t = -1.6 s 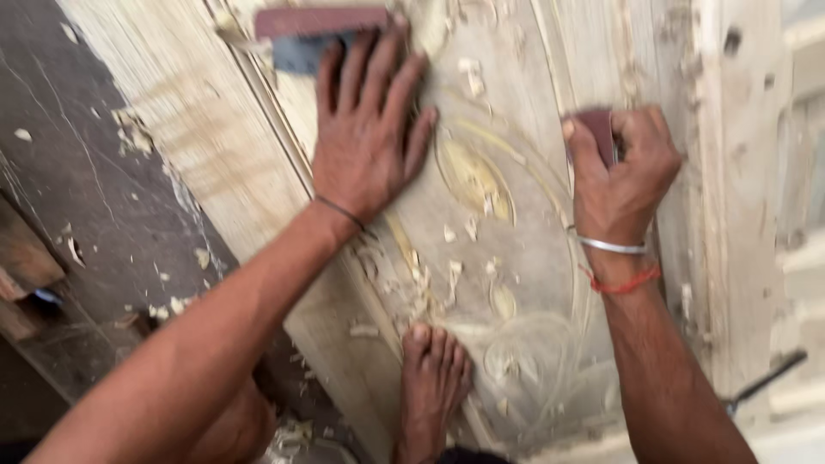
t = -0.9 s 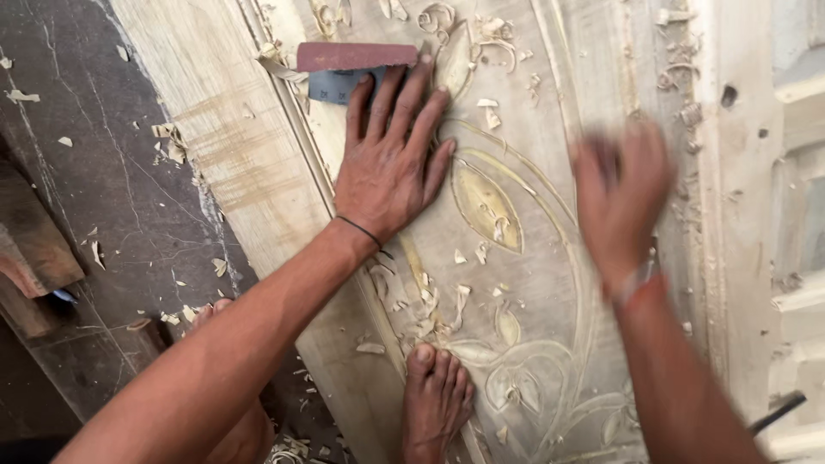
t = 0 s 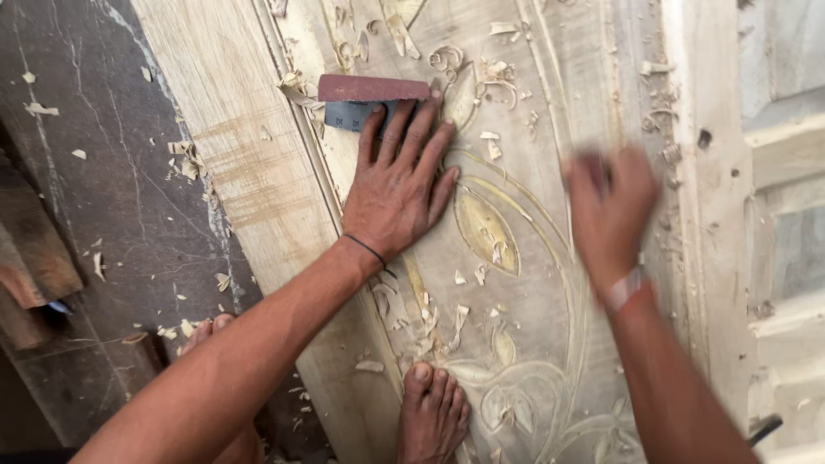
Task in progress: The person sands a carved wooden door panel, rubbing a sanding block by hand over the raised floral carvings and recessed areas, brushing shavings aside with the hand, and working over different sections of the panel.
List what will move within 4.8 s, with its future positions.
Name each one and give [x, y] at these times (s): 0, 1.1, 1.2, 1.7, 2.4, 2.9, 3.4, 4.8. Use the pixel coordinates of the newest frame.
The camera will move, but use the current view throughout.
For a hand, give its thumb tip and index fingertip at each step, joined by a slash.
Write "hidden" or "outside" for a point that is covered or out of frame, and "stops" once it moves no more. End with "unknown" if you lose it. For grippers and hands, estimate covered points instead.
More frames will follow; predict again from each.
small folded maroon sandpaper: [593, 171] [570, 68] [590, 151] [586, 160] [551, 35] [562, 51] [572, 71] [571, 75]
right hand: [571, 165]/[587, 179] [539, 54]/[560, 56] [559, 124]/[570, 122] [557, 126]/[572, 129] [534, 24]/[552, 19] [538, 50]/[566, 53] [541, 64]/[566, 68] [547, 58]/[568, 60]

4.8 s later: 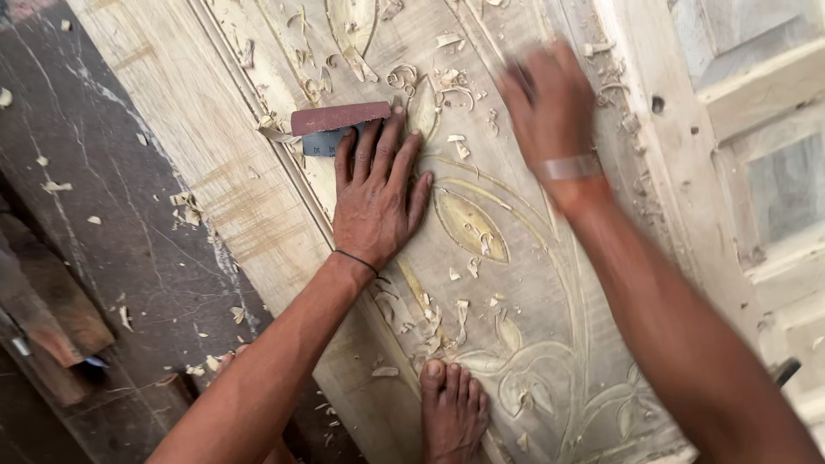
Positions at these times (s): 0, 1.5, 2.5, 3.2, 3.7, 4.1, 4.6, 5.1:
small folded maroon sandpaper: [520, 80] [582, 251] [571, 246] [603, 286] [583, 264] [576, 248] [582, 263] [558, 236]
right hand: [496, 68]/[515, 67] [571, 238]/[574, 225] [567, 248]/[566, 232] [584, 284]/[598, 282] [551, 240]/[565, 245] [546, 232]/[555, 229] [546, 232]/[558, 231] [539, 222]/[546, 221]

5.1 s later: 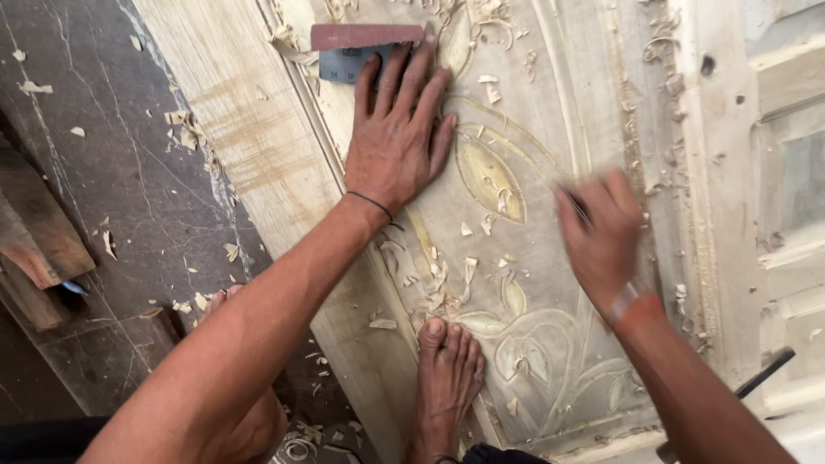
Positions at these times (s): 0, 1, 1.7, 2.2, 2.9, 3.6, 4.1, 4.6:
small folded maroon sandpaper: [576, 205] [592, 196] [576, 197] [567, 188] [567, 173] [553, 154] [557, 158] [521, 131]
left hand: [458, 108]/[446, 60] [449, 117]/[439, 69] [442, 117]/[434, 72] [443, 120]/[431, 77] [425, 95]/[416, 44] [428, 104]/[419, 52] stops
right hand: [558, 190]/[566, 188] [573, 204]/[577, 202] [556, 193]/[576, 204] [555, 196]/[573, 212] [533, 162]/[549, 163] [512, 149]/[533, 146] [515, 148]/[534, 143] [501, 141]/[518, 134]

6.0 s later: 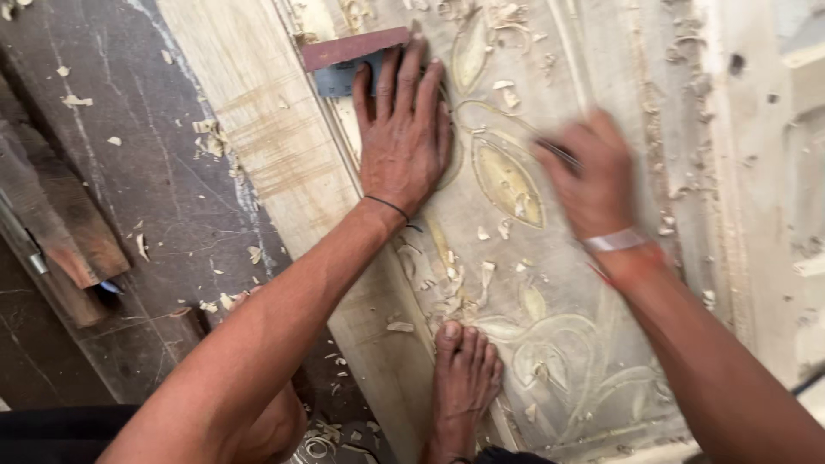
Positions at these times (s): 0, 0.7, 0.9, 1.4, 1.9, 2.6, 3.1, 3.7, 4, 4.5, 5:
small folded maroon sandpaper: [558, 153] [574, 168] [566, 162] [600, 193] [575, 198] [558, 189] [522, 159] [553, 177] [512, 148] [551, 163] [583, 205]
left hand: [450, 98]/[441, 48] [451, 95]/[437, 46] [450, 97]/[438, 49] [446, 99]/[435, 51] [442, 108]/[433, 62] stops
right hand: [535, 154]/[543, 144] [551, 168]/[564, 168] [540, 155]/[552, 154] [593, 185]/[595, 165] [580, 206]/[586, 185] [553, 177]/[552, 156] [532, 164]/[527, 155] [535, 171]/[537, 162] [532, 167]/[524, 150] [541, 173]/[539, 162] [566, 188]/[561, 177]

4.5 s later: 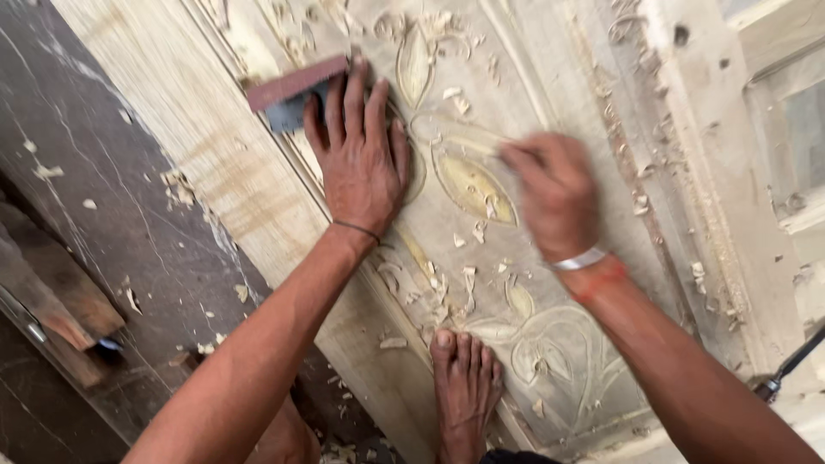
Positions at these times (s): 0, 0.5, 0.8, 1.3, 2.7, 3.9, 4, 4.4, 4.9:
small folded maroon sandpaper: [516, 156] [555, 193] [515, 162] [553, 193] [446, 136] [485, 157] [495, 160] [513, 174] [531, 174]
right hand: [508, 167]/[503, 157] [535, 179]/[528, 168] [531, 184]/[518, 162] [537, 179]/[532, 165] [469, 143]/[455, 127] [482, 156]/[467, 142] [488, 158]/[470, 143] [511, 166]/[497, 148] [532, 174]/[522, 155]

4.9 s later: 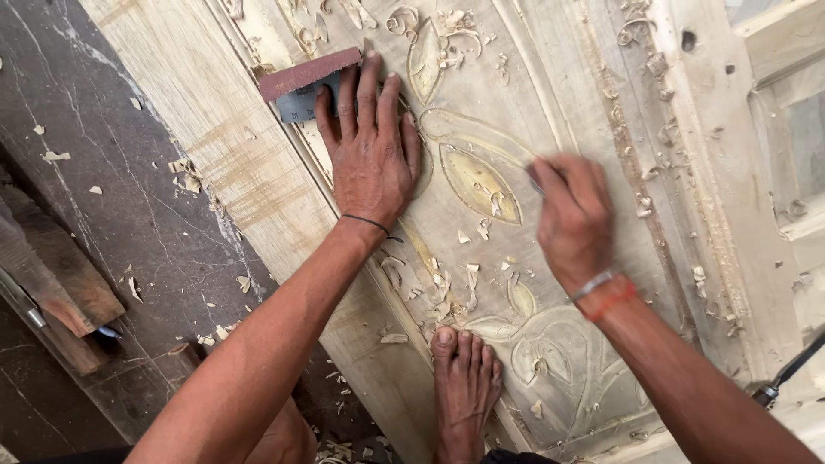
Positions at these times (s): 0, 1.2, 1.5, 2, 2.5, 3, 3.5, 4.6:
small folded maroon sandpaper: [536, 177] [631, 187] [602, 192] [602, 193] [590, 151] [601, 183] [596, 157] [595, 152]
right hand: [538, 176]/[528, 157] [614, 177]/[627, 155] [582, 187]/[604, 194] [578, 166]/[597, 171] [574, 154]/[592, 166] [577, 163]/[597, 172] [577, 154]/[598, 166] [573, 137]/[596, 151]

